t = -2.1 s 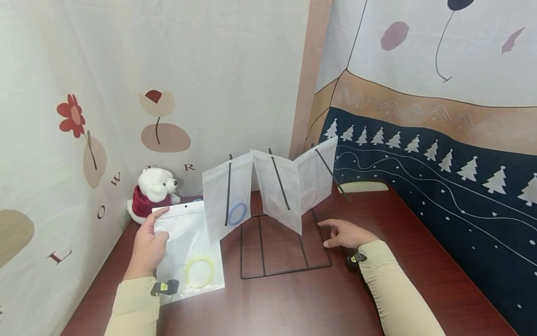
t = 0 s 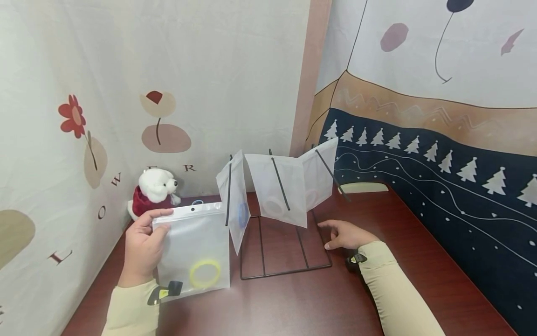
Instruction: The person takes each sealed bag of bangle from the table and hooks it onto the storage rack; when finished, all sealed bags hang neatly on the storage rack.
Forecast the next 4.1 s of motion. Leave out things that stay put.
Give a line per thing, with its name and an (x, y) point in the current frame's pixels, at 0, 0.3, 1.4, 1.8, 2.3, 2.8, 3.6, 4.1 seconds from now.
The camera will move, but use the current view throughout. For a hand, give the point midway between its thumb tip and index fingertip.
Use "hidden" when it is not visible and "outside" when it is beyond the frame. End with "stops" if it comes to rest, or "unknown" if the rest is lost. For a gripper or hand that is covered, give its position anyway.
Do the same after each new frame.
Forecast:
translucent sealed bag with yellow bangle: (193, 251) (193, 251) (184, 247) (178, 244) (169, 241) (183, 252) (213, 264) (224, 259)
left hand: (159, 217) (159, 218) (146, 222) (137, 221) (123, 224) (133, 229) (176, 235) (188, 237)

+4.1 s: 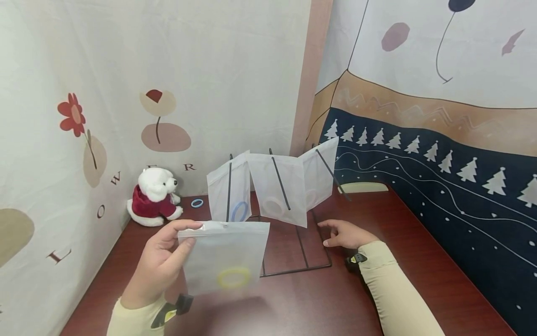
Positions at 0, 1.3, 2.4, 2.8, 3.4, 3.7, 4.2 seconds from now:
translucent sealed bag with yellow bangle: (224, 259) (231, 240) (232, 242) (230, 238) (228, 224) (228, 222) (233, 220)
left hand: (188, 236) (196, 232) (207, 241) (205, 234) (201, 222) (199, 219) (205, 223)

